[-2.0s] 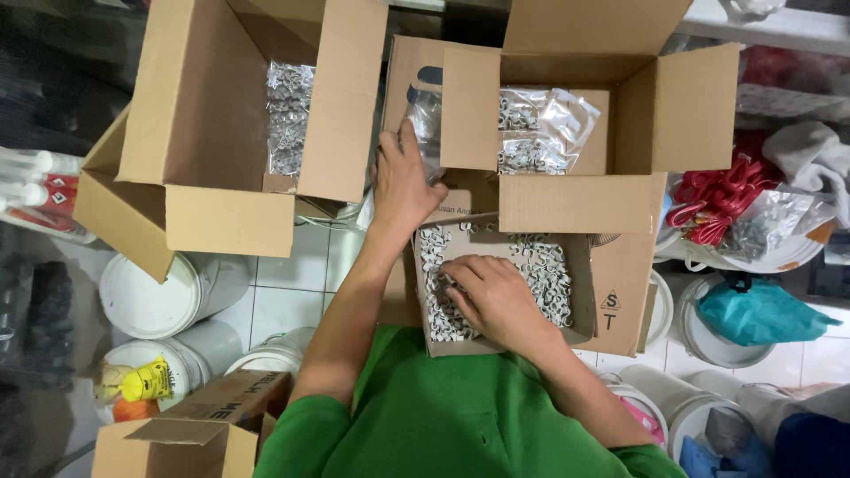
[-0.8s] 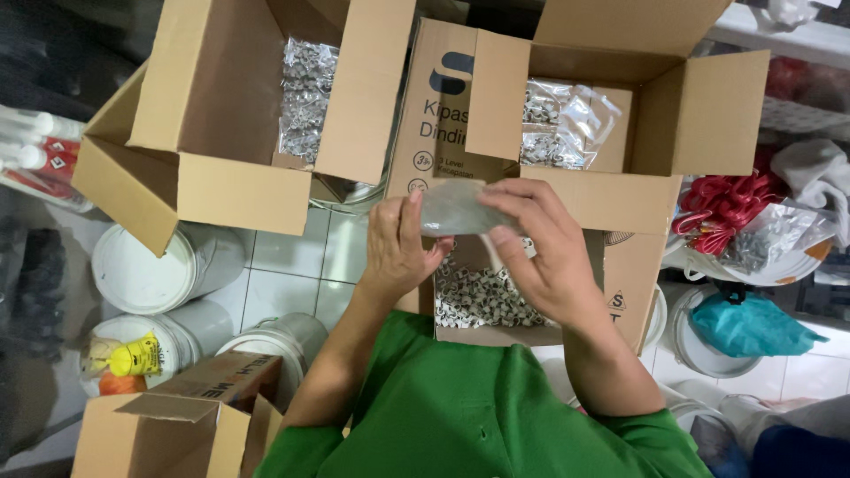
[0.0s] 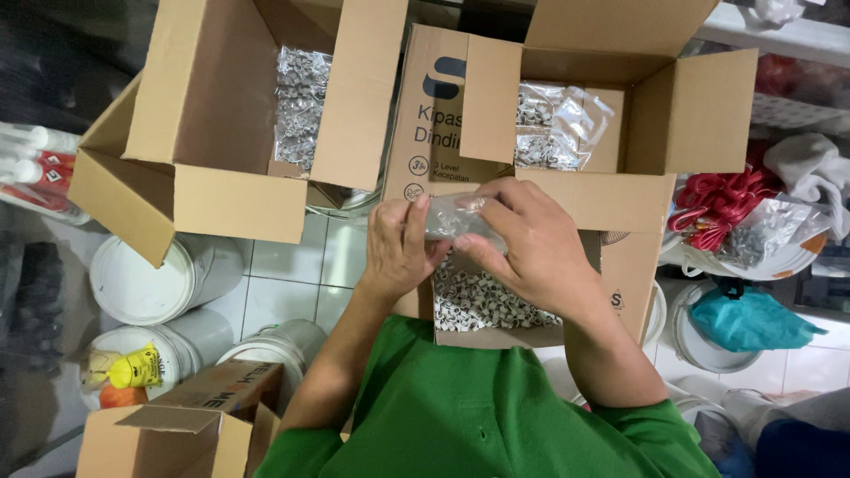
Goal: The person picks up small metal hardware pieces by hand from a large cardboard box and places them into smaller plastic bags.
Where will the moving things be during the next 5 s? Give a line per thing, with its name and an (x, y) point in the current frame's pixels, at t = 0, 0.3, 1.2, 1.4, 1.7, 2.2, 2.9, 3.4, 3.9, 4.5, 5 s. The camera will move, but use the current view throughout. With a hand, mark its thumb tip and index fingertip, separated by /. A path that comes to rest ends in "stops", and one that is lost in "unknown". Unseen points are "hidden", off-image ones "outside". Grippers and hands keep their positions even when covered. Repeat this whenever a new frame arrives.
stack of empty clear plastic bags: (456, 218) (453, 218) (438, 185) (426, 164) (421, 131) (434, 158) (415, 180) (424, 163) (429, 165) (435, 181) (435, 181)
small clear plastic bag: hidden hidden (488, 181) (496, 184) (515, 243) (494, 252) (478, 258) (498, 250) (491, 251) (483, 262) (483, 261)
left hand: (448, 232)/(422, 199) (445, 227)/(423, 190) (437, 213)/(399, 151) (433, 197)/(380, 132) (428, 163)/(378, 103) (435, 175)/(431, 139) (443, 257)/(450, 263) (405, 183)/(407, 169) (433, 192)/(414, 150) (464, 261)/(463, 260) (462, 258)/(464, 265)
right hand: (462, 243)/(467, 207) (467, 242)/(463, 208) (541, 178)/(543, 176) (564, 195)/(571, 190) (575, 243)/(583, 239) (539, 253)/(545, 240) (518, 241)/(520, 233) (535, 253)/(557, 231) (519, 258)/(541, 235) (511, 255)/(537, 218) (506, 255)/(526, 224)

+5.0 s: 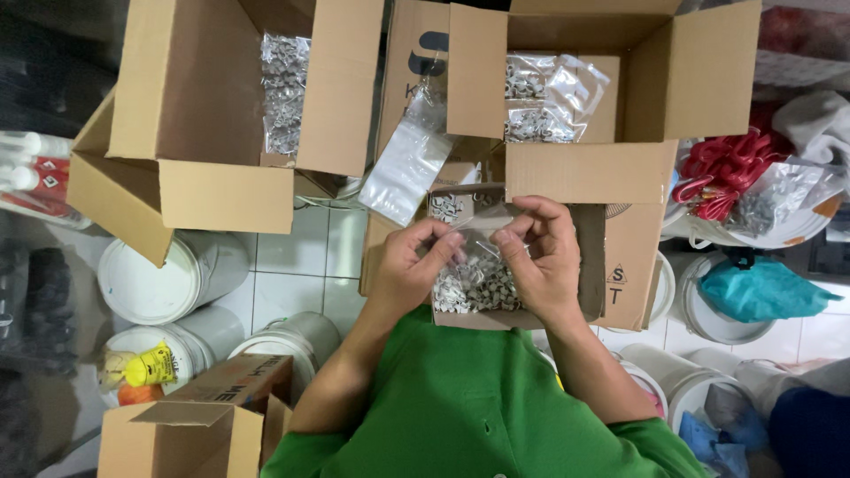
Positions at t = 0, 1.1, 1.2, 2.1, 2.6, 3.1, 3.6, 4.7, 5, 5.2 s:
small clear plastic bag: (478, 242) (481, 224) (483, 222) (461, 260) (430, 251) (438, 252) (450, 253) (454, 251) (436, 246) (437, 249)
left hand: (456, 239)/(459, 246) (449, 241)/(455, 245) (448, 241)/(455, 248) (472, 265)/(452, 203) (428, 258)/(421, 218) (441, 262)/(437, 221) (454, 263)/(451, 220) (466, 256)/(456, 217) (453, 252)/(435, 211) (456, 254)/(440, 212)
right hand: (501, 234)/(520, 201) (514, 223)/(510, 230) (516, 223)/(512, 233) (460, 282)/(464, 267) (499, 250)/(495, 223) (485, 257)/(480, 244) (519, 238)/(514, 222) (525, 232)/(526, 217) (485, 293)/(471, 262) (489, 280)/(477, 264)

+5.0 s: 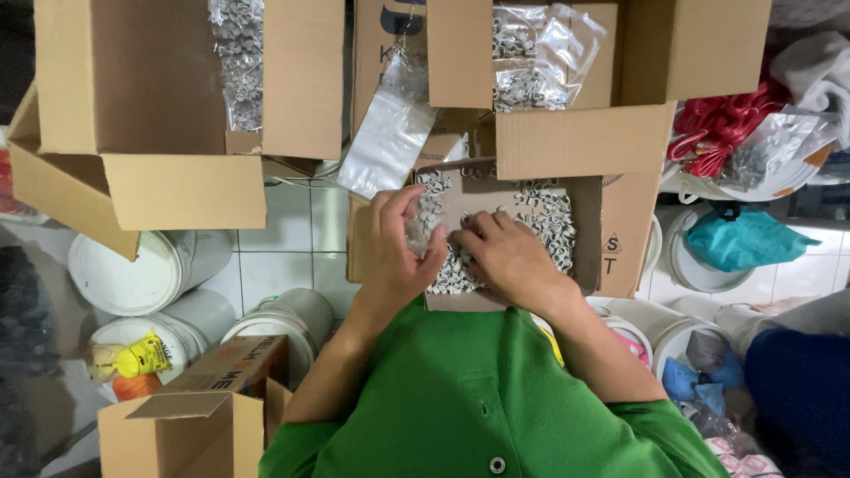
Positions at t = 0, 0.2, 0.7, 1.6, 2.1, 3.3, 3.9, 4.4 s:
small clear plastic bag: (421, 226) (422, 228) (436, 226) (459, 233) (455, 229) (445, 229) (453, 226) (456, 227)
pinch of small gray clips: hidden hidden (495, 216) (474, 224) hidden hidden hidden hidden
pinch of small gray clips: hidden hidden hidden hidden hidden (480, 219) (498, 210) (497, 207)
left hand: (439, 230)/(417, 188) (442, 232)/(422, 189) (447, 234)/(435, 189) (466, 244)/(458, 192) (467, 237)/(450, 191) (453, 238)/(439, 189) (460, 241)/(449, 192) (455, 244)/(446, 192)
right hand: (475, 269)/(459, 237) (479, 255)/(466, 238) (499, 216)/(496, 204) (487, 237)/(483, 220) (510, 214)/(512, 189) (490, 219)/(484, 209) (507, 207)/(500, 193) (501, 221)/(500, 200)

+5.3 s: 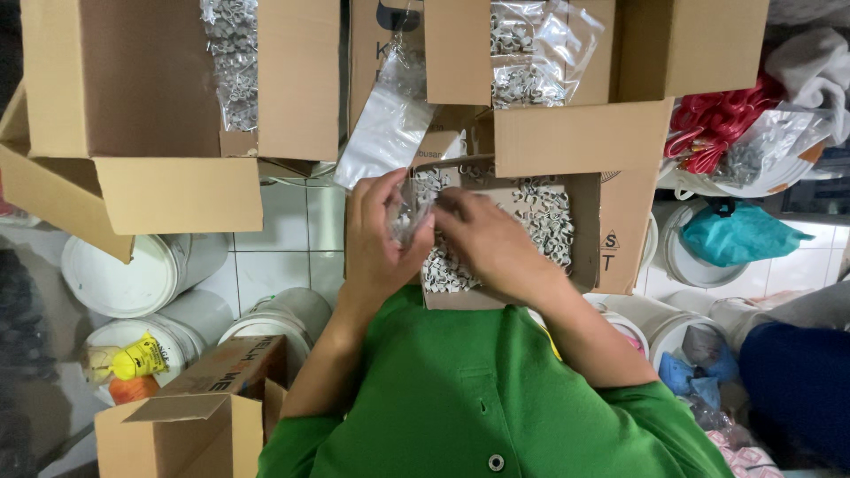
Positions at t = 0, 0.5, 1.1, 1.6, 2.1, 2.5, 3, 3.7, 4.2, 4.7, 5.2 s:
small clear plastic bag: (409, 214) (412, 213) (452, 219) (461, 226) (466, 234) (432, 230) (447, 229) (453, 232) (456, 228) (456, 223) (444, 231)
left hand: (424, 217)/(398, 169) (428, 221)/(404, 173) (450, 237)/(441, 186) (463, 244)/(456, 190) (473, 254)/(463, 194) (457, 243)/(433, 188) (466, 240)/(448, 190) (466, 240)/(451, 190) (462, 236)/(452, 191) stops
right hand: (452, 242)/(436, 210) (465, 216)/(463, 208) (497, 204)/(496, 193) (500, 201)/(495, 194) (508, 208)/(497, 198) (512, 221)/(495, 196) (481, 226)/(482, 209) (492, 232)/(477, 216) (493, 215)/(486, 209) (502, 211)/(491, 201) (471, 236)/(460, 215)

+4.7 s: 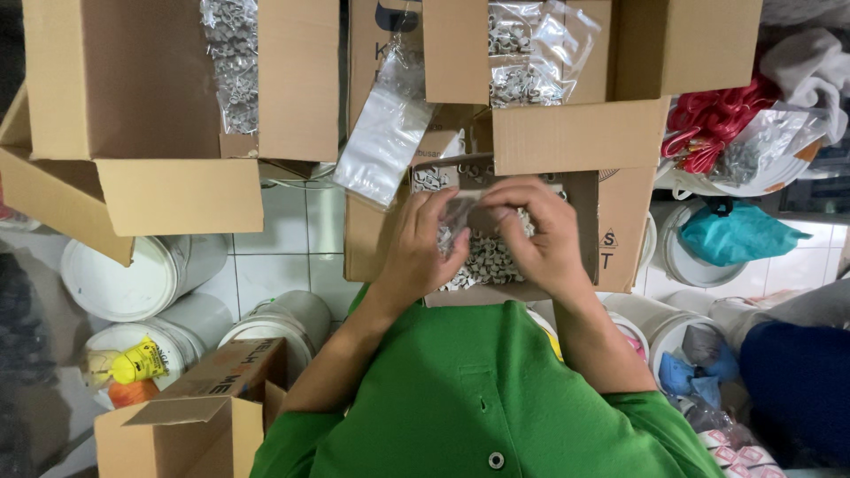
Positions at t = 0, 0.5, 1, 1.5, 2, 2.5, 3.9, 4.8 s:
small clear plastic bag: (456, 222) (444, 229) (458, 231) (464, 224) (459, 222) (451, 218) (428, 214) (425, 209)
left hand: (462, 231)/(449, 188) (460, 230)/(445, 189) (473, 238)/(451, 190) (472, 241)/(453, 195) (470, 268)/(422, 178) (409, 196)/(440, 183) (391, 200)/(413, 188) (381, 195)/(404, 184)
right hand: (501, 209)/(490, 199) (471, 235)/(460, 214) (493, 223)/(498, 209) (504, 200)/(498, 190) (510, 223)/(513, 216) (478, 253)/(483, 242) (467, 217)/(457, 198) (463, 217)/(466, 205)

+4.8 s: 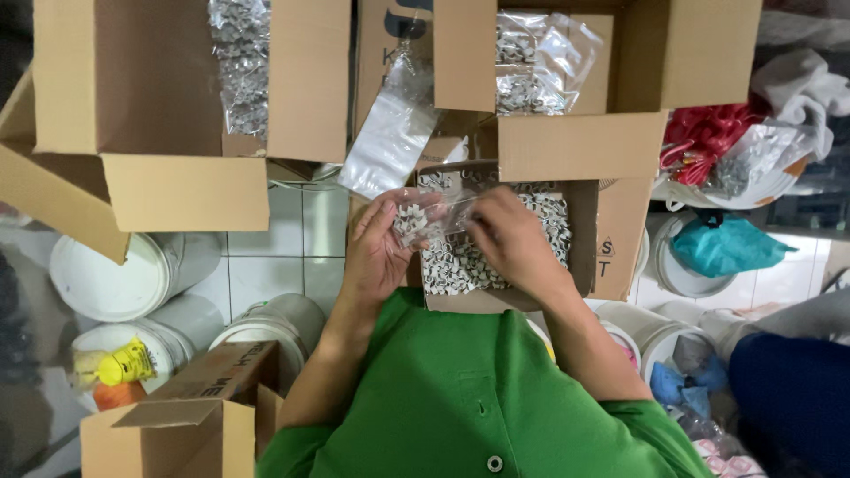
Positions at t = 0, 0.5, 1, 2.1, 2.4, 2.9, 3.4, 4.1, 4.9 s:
small clear plastic bag: (432, 216) (439, 224) (419, 219) (429, 219) (441, 221) (440, 223) (433, 221) (446, 225) (462, 220)
left hand: (388, 201)/(411, 191) (389, 202)/(424, 197) (378, 200)/(409, 192) (383, 200)/(416, 191) (386, 201)/(421, 193) (392, 205)/(426, 194) (387, 203)/(422, 191) (389, 205)/(426, 194) (430, 233)/(440, 189)
right hand: (469, 226)/(472, 213) (479, 235)/(487, 210) (449, 246)/(442, 221) (494, 214)/(492, 204) (503, 218)/(508, 203) (486, 231)/(477, 213) (465, 239)/(453, 212) (501, 214)/(512, 208) (490, 230)/(492, 201)

